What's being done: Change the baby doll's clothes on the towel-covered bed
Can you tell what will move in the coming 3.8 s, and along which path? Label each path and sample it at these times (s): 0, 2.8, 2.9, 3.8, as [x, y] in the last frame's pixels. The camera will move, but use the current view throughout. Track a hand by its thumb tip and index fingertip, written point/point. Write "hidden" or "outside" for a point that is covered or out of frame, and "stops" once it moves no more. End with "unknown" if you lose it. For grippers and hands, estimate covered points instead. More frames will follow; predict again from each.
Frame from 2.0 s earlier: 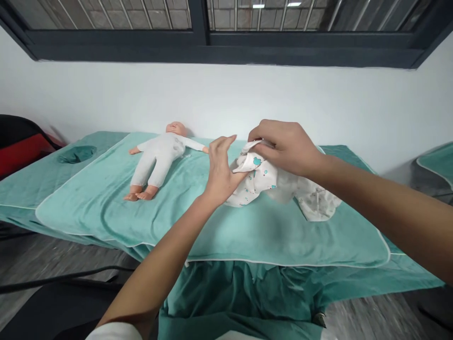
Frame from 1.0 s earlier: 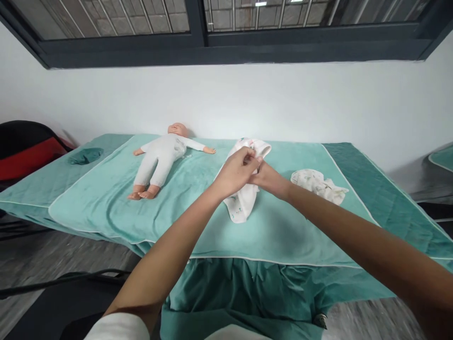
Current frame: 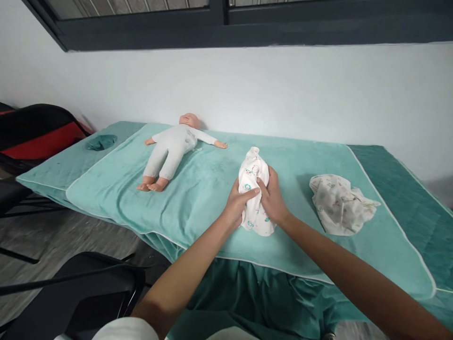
white baby garment with teal print: [254, 187] hidden hidden [102, 281]
cream long-sleeved baby shirt: [341, 203] [329, 195] [325, 192] [269, 170]
right hand: [259, 178]/[262, 166] [329, 199]/[340, 195] [329, 194]/[338, 191] [277, 176]/[278, 165]

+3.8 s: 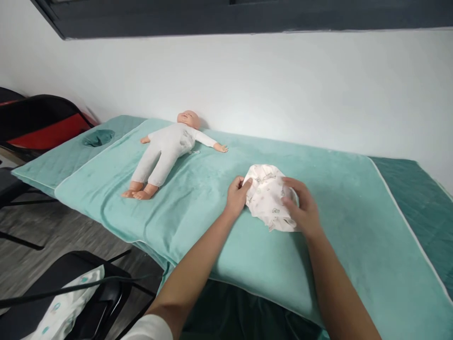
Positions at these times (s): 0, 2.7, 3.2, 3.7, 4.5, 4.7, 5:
cream long-sleeved baby shirt: [270, 196] [319, 231] [307, 223] [301, 221] [308, 238] [303, 245] [319, 237]
cream patterned baby pants: hidden outside [430, 291] [419, 280] [410, 279] stops
left hand: [252, 179]/[247, 188] [295, 172]/[303, 139] [292, 188]/[296, 155] [288, 188]/[293, 162] [285, 207]/[289, 182] [268, 192]/[265, 169] [259, 179]/[272, 169]
right hand: [281, 198]/[283, 184] outside [373, 249]/[380, 234] [383, 241]/[388, 230] [314, 206]/[307, 203] [323, 215]/[311, 216] [363, 206]/[345, 193]

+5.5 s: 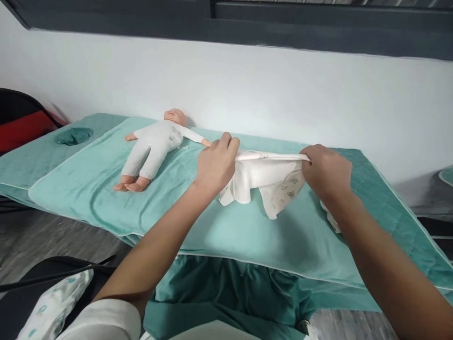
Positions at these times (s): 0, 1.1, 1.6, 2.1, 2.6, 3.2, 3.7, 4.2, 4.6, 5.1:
cream long-sleeved baby shirt: [268, 178] [247, 189] [248, 183] [249, 180] [247, 178] [248, 180] [252, 180] [251, 177] [247, 179] [247, 179]
left hand: [227, 156]/[235, 152] [236, 177]/[238, 172] [240, 164]/[237, 154] [241, 160]/[236, 155] [240, 178]/[235, 169] [233, 205]/[235, 194] [234, 200]/[237, 193] [264, 192]/[265, 184] [274, 181]/[276, 176] [276, 174]/[280, 166]
right hand: [311, 161]/[301, 158] [257, 180]/[256, 173] [257, 169]/[263, 159] [257, 163]/[261, 158] [254, 182]/[255, 173] [293, 178]/[292, 176] [299, 174]/[294, 175] [301, 173]/[304, 176] [314, 161]/[315, 160] [305, 165]/[310, 164]

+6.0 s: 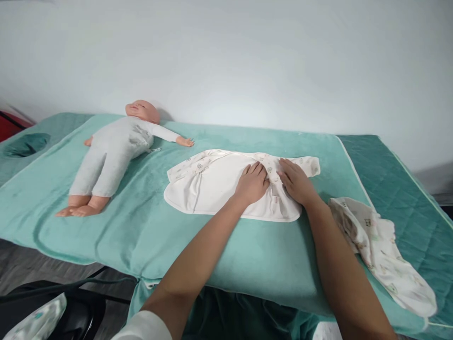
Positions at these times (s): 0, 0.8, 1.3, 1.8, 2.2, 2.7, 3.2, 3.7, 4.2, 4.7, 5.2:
left hand: [269, 179]/[269, 168] [260, 175]/[263, 165] [262, 176]/[266, 169] [267, 174]/[270, 163] [273, 170]/[271, 159] [278, 177]/[275, 181] [274, 173]/[272, 179] [269, 168]/[271, 159] [271, 168]/[271, 160] [249, 203]/[253, 194] [173, 195]/[165, 187]
right hand: [282, 173]/[279, 162] [277, 181]/[269, 166] [285, 166]/[282, 170] [287, 169]/[286, 166] [285, 182]/[287, 174] [293, 186]/[296, 174] [281, 177]/[274, 166] [267, 185]/[270, 170] [268, 185]/[272, 170] [267, 203]/[271, 184] [228, 202]/[232, 182]

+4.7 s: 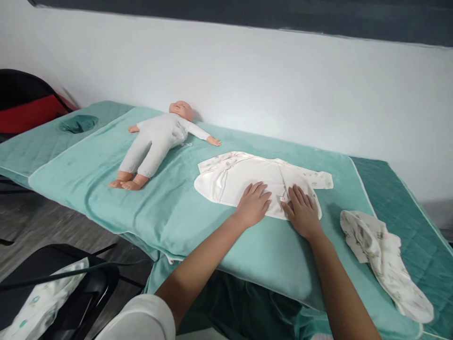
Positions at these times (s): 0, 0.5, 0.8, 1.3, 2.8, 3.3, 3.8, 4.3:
cream long-sleeved baby shirt: [258, 181] [257, 185] [260, 185] [265, 185] [265, 184] [265, 185] [269, 186] [263, 186]
left hand: [269, 200]/[272, 194] [202, 184]/[196, 177] [201, 184]/[202, 186] [217, 188]/[218, 192] [194, 161]/[198, 154] [213, 167]/[215, 161] [206, 179]/[206, 171] [203, 190]/[205, 183]
right hand: [283, 204]/[289, 188] [253, 196]/[257, 180] [230, 158]/[240, 154] [243, 159]/[247, 158] [225, 169]/[230, 158] [223, 171]/[229, 158] [242, 170]/[251, 161] [259, 178]/[269, 168]

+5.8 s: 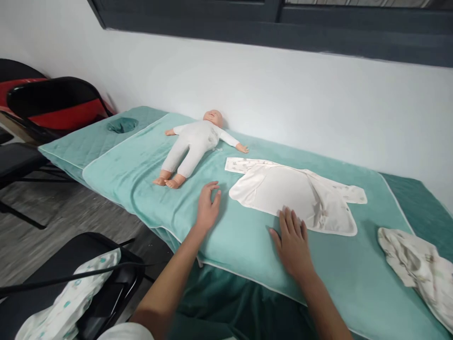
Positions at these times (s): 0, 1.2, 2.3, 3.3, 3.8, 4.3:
cream long-sleeved baby shirt: [292, 195] [292, 195] [292, 195] [265, 193] stops
baby doll with white cloth body: [195, 140] [201, 141] [295, 183] [304, 188] [310, 190] [309, 190]
left hand: [218, 191]/[218, 188] [189, 137]/[195, 143] [283, 178]/[282, 184] [255, 167]/[255, 170] [251, 164]/[250, 167] [260, 168]/[260, 172]
right hand: [272, 229]/[280, 210] [211, 119]/[219, 125] [297, 152]/[306, 144] [260, 165]/[264, 164] [263, 172]/[269, 170] [261, 168]/[267, 166]

